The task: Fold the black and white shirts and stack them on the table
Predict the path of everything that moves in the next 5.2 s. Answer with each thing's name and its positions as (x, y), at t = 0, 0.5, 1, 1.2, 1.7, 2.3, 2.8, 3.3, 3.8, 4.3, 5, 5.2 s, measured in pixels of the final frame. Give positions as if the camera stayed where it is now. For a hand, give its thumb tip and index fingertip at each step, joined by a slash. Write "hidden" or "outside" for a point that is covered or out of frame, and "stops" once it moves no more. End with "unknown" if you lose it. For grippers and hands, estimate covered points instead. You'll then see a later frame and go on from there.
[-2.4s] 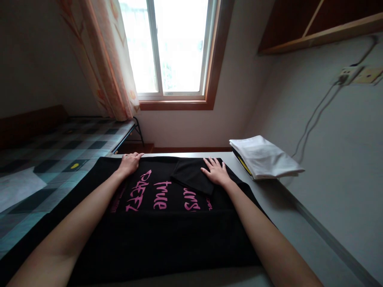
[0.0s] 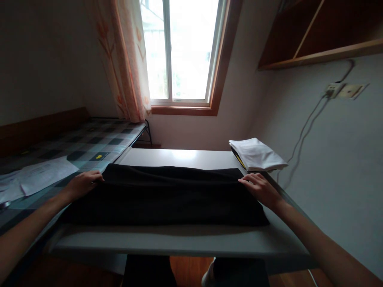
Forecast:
black T-shirt with pink lettering: (169, 196) (168, 196) (169, 195) (169, 196) (170, 194) (169, 173) stops
right hand: (245, 184)/(237, 183) (240, 190)/(236, 191) (235, 177)/(241, 176) (233, 176)/(240, 174) (232, 171)/(231, 168) (222, 155)/(223, 153) (211, 157)/(213, 152) (228, 161)/(222, 156) (223, 166)/(221, 166) (225, 163)/(224, 163) (195, 168)/(195, 168) (184, 168)/(185, 167)

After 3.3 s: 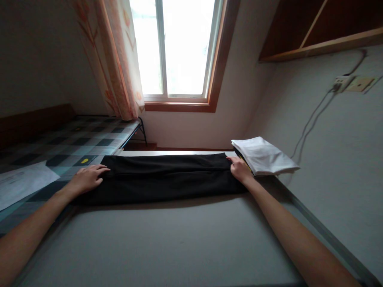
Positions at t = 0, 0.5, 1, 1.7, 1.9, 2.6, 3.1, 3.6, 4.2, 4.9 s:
left hand: (102, 177)/(110, 170) (101, 179)/(108, 175) (91, 175)/(98, 173) (136, 176)/(145, 171) (159, 173)/(164, 169) (170, 168)/(170, 170) (168, 174)/(171, 172) (178, 175)/(182, 168) (212, 170)/(215, 169) (214, 171)/(215, 169)
right hand: (232, 164)/(225, 158) (227, 170)/(225, 169) (229, 166)/(227, 166) (196, 174)/(196, 173) (183, 174)/(185, 173) (178, 170)/(178, 171) (217, 163)/(216, 163) (229, 172)/(229, 173) (228, 171)/(228, 172) (230, 170)/(228, 169)

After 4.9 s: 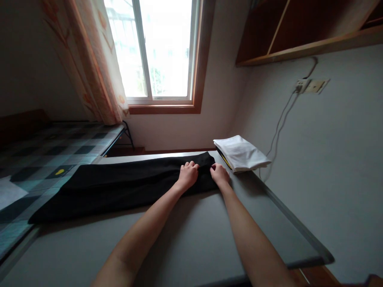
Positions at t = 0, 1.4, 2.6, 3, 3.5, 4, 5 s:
left hand: (197, 171)/(198, 169) (136, 173)/(138, 173) (72, 193)/(82, 190) (128, 173)/(128, 165) (134, 176)/(132, 168) (134, 176)/(132, 168) (132, 175)/(129, 167)
right hand: (212, 168)/(211, 168) (211, 165)/(207, 162) (212, 169)/(208, 166) (211, 168)/(208, 166) (183, 159)/(184, 151) (176, 164)/(180, 157) (193, 167)/(198, 161)

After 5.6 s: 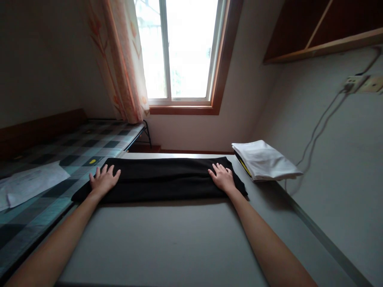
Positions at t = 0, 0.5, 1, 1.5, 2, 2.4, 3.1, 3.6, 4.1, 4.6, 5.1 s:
black T-shirt with pink lettering: (168, 179) (166, 179) (176, 178) (181, 178) stops
left hand: (119, 171)/(112, 166) (103, 172)/(97, 176) unknown
right hand: (209, 171)/(213, 165) (210, 171)/(213, 165) (210, 171)/(213, 165) (210, 171)/(212, 165) (210, 171)/(213, 166) (210, 171)/(212, 166) (210, 171)/(213, 166) (198, 177)/(197, 168) (212, 171)/(213, 172) (213, 172)/(213, 173) (202, 175)/(201, 166)

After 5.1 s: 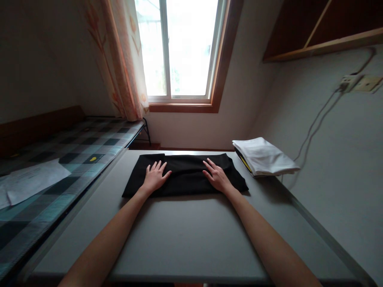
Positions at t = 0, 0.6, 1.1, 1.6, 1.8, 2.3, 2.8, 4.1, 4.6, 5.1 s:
black T-shirt with pink lettering: (186, 175) (185, 174) (185, 174) (185, 174) (185, 174) (185, 174) (182, 173) (168, 174) stops
right hand: (204, 171)/(203, 163) (223, 166)/(231, 165) (224, 167)/(235, 170) (224, 167)/(230, 167) (224, 168)/(229, 168) (225, 167)/(226, 167) (207, 150)/(209, 144) (187, 167)/(190, 161) (193, 166)/(192, 160) (195, 169)/(194, 162)

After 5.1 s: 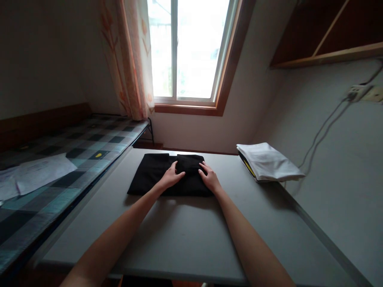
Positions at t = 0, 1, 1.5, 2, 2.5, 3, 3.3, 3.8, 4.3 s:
left hand: (184, 172)/(178, 161) (186, 159)/(181, 155) (181, 161)/(177, 151) (172, 166)/(168, 158) (168, 168)/(167, 167) (173, 169)/(172, 166) (171, 167)/(173, 164) (184, 166)/(183, 162) (196, 184)/(194, 168)
right hand: (199, 170)/(198, 163) (189, 193)/(186, 182) (181, 192)/(181, 189) (179, 193)/(180, 188) (179, 192)/(180, 187) (179, 193)/(180, 187) (177, 187)/(178, 187) (179, 190)/(180, 191) (205, 168)/(205, 170)

